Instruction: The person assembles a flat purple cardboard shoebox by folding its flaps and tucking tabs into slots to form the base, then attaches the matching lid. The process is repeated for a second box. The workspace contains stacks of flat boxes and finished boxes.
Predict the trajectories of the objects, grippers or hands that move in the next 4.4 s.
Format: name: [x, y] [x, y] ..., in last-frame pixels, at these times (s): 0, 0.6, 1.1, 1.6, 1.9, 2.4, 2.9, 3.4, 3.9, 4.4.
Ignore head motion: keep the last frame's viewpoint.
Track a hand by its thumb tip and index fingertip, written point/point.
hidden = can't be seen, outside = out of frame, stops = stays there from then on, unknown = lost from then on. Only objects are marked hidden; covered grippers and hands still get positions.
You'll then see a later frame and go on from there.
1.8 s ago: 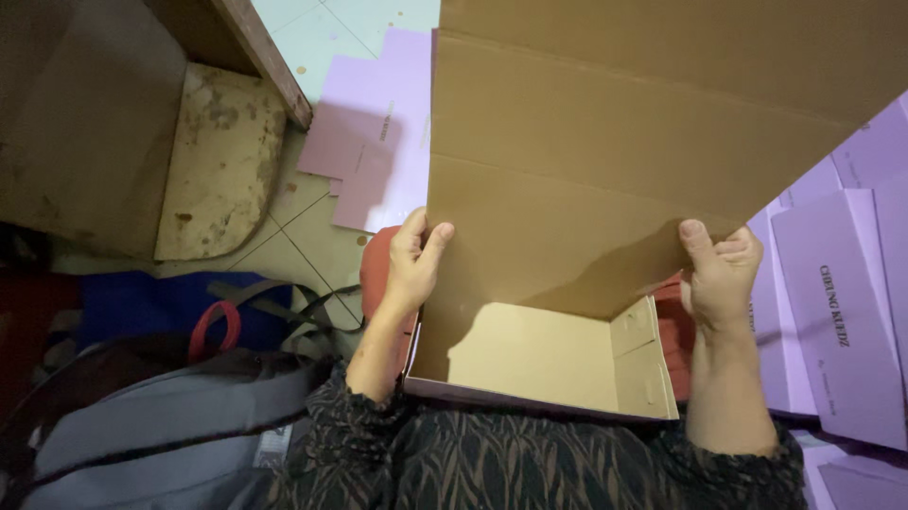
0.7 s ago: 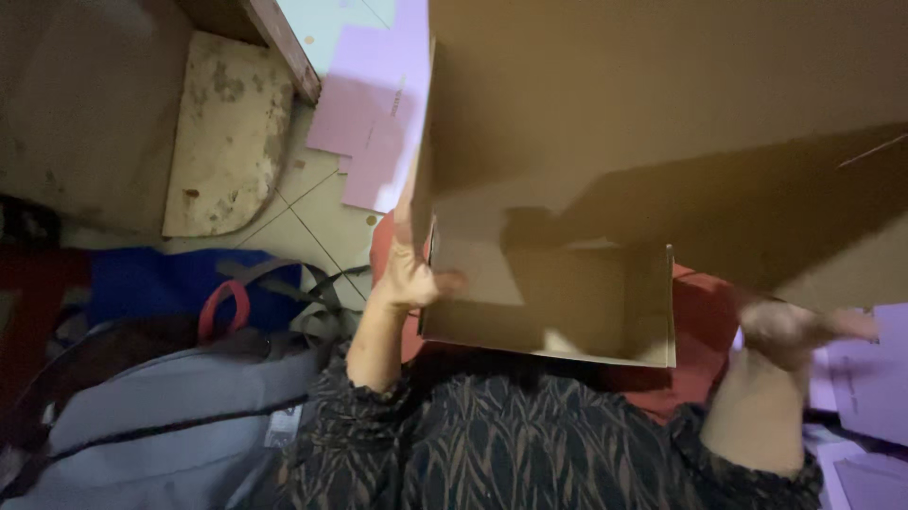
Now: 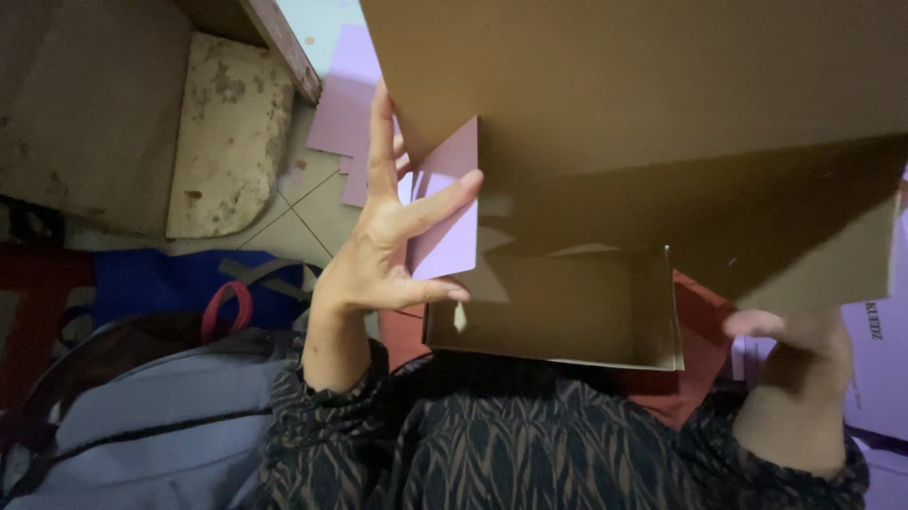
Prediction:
purple cardboard shoebox: [575, 220] [582, 212] [584, 207] [588, 239] [581, 279] [578, 291] [574, 294] [570, 291] [571, 293] [569, 309]
left hand: [470, 297]/[476, 191] [466, 255]/[482, 197] [437, 236]/[485, 183] [471, 108]/[487, 90] [475, 154]/[486, 175] [470, 187]/[450, 141] [457, 186]/[454, 177] [461, 193]/[464, 171] [463, 203]/[460, 174] [471, 214]/[460, 216]
right hand: [732, 293]/[794, 195] [696, 313]/[711, 217] [704, 278]/[711, 207] [761, 145]/[731, 112] [699, 186]/[673, 191] [728, 178]/[684, 179] [752, 217]/[713, 206] [657, 213]/[694, 202] [656, 216]/[688, 206] [648, 234]/[661, 239]

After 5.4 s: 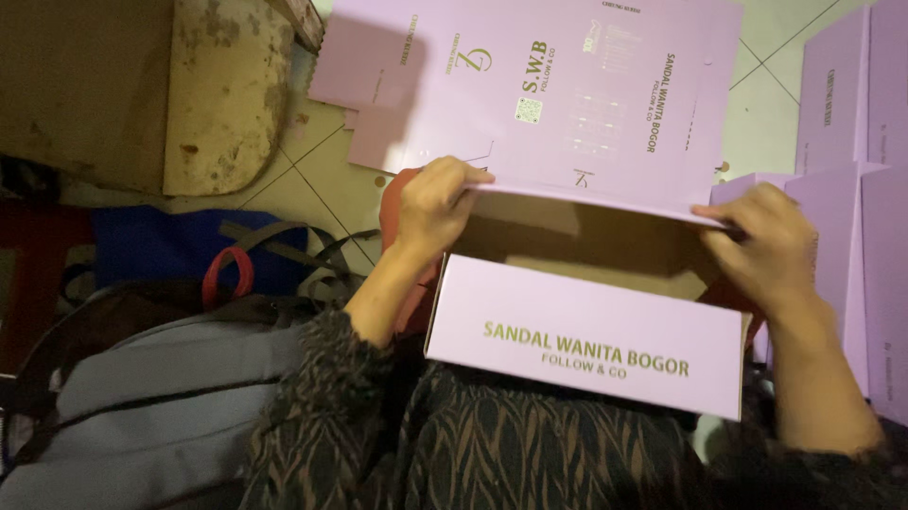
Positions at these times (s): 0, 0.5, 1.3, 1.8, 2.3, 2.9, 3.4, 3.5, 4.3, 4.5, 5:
purple cardboard shoebox: [589, 283] [638, 281] [655, 265] [657, 260] [658, 270] [664, 282] [664, 296] [667, 296] [668, 285] [663, 313] [634, 357]
left hand: [477, 183]/[483, 177] [502, 231]/[497, 235] [512, 218]/[461, 121] [504, 219]/[513, 212] [478, 243]/[505, 218] [482, 244]/[499, 212] [491, 245]/[507, 213] [495, 253]/[513, 208] [501, 243]/[521, 179] [502, 259]/[509, 213] [490, 290]/[504, 250]
right hand: [707, 227]/[707, 217] [799, 308]/[836, 276] [852, 185]/[866, 161] [853, 263]/[877, 186] [800, 307]/[804, 282] [777, 308]/[789, 294] [782, 316]/[789, 297] [780, 315]/[788, 297] [783, 310]/[780, 287] [789, 315]/[784, 288] [755, 329]/[742, 303]

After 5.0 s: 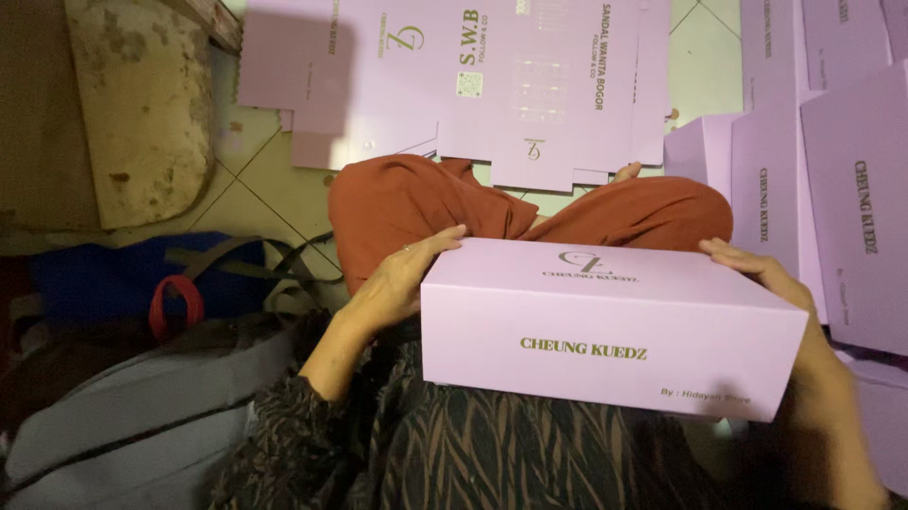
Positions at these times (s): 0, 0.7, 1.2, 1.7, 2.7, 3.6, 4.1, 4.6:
purple cardboard shoebox: [603, 326] [584, 294] [565, 293] [570, 290] [526, 18] outside outside outside
purple cardboard shoebox blank: [465, 51] [465, 51] [465, 51] [465, 51] [465, 51] [465, 51] [466, 34] [466, 19]
left hand: [450, 280]/[456, 237] [461, 317]/[481, 262] [464, 298]/[471, 278] [419, 248]/[437, 221] [482, 107]/[448, 55] [454, 55]/[398, 21] [519, 220]/[540, 147] [521, 190]/[531, 115]
right hand: [719, 278]/[705, 252] [740, 347]/[717, 317] [697, 363]/[678, 325] [737, 327]/[725, 281] [571, 108]/[624, 52] [605, 67]/[607, 82] [769, 67]/[767, 99] [679, 108]/[700, 62]

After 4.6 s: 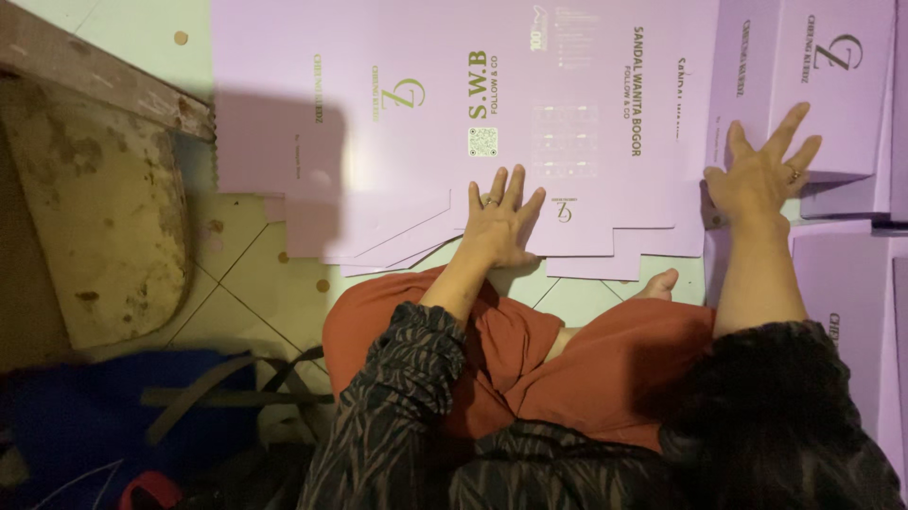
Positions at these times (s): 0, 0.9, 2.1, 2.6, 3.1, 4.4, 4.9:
purple cardboard shoebox: [806, 88] [841, 64] [820, 53] stops
purple cardboard shoebox blank: [471, 96] [471, 82] outside [642, 83] [558, 106] [542, 108] [543, 105]
left hand: [531, 268]/[543, 187] [537, 257]/[544, 201] [518, 181]/[517, 167] [381, 122]/[352, 112] [442, 186]/[387, 167] [492, 182]/[463, 135] [498, 185]/[428, 103]
right hand: [708, 177]/[735, 127] [747, 159]/[781, 111] [890, 33]/[889, 12] [898, 58]/[888, 46] [731, 141]/[767, 91] [614, 159]/[622, 136] [625, 167]/[675, 74]

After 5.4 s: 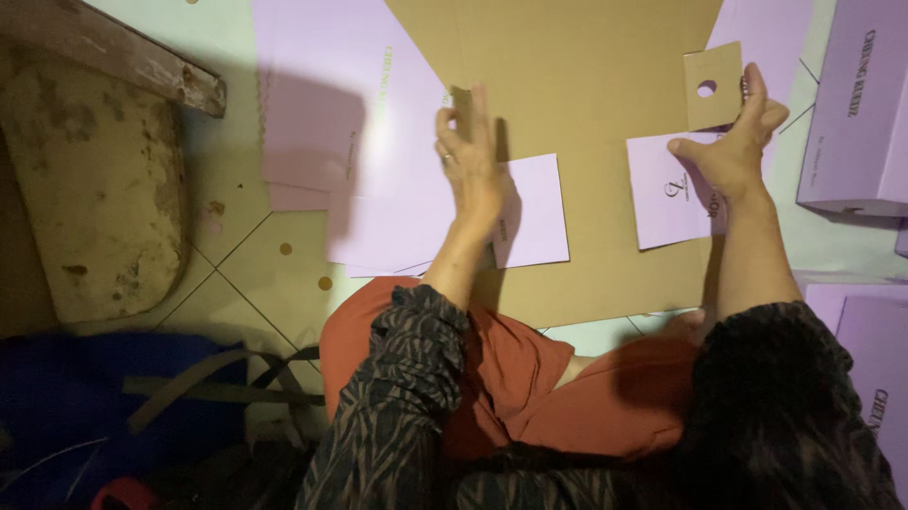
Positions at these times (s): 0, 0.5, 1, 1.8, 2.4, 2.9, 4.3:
purple cardboard shoebox blank: [585, 127] [585, 126] [589, 119] [598, 122] [584, 108] [586, 86] [570, 79]
left hand: [493, 159]/[479, 83] [516, 171]/[531, 110] [510, 160]/[522, 105] [541, 311]/[573, 227] [531, 252]/[530, 235] [506, 199]/[477, 184] [564, 196]/[574, 142]
right hand: [672, 148]/[758, 66] [670, 143]/[682, 67] [680, 138]/[702, 73] [658, 255]/[686, 185] [652, 268]/[640, 209] [632, 218]/[660, 207] [660, 207]/[663, 186]

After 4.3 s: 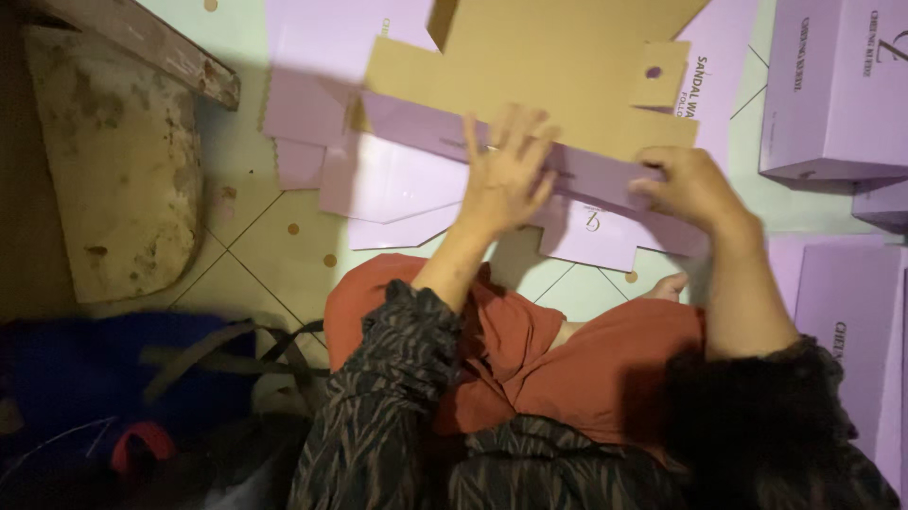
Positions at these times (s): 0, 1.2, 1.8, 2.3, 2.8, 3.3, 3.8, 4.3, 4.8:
purple cardboard shoebox blank: [546, 78] [496, 81] [495, 79] [477, 91] stops
left hand: [545, 180]/[551, 129] [555, 211]/[543, 222] [548, 213]/[535, 217] [551, 192]/[533, 199] [546, 185]/[528, 193] [547, 176]/[530, 198] [541, 176]/[529, 191] [545, 178]/[532, 193] [543, 185]/[536, 188]
right hand: [632, 190]/[634, 171] [643, 158]/[641, 145] [632, 156]/[637, 149] [558, 181]/[560, 192] [562, 198]/[560, 205] [559, 196]/[557, 208] [556, 204]/[549, 213] [552, 201]/[544, 210] [550, 199]/[548, 211]

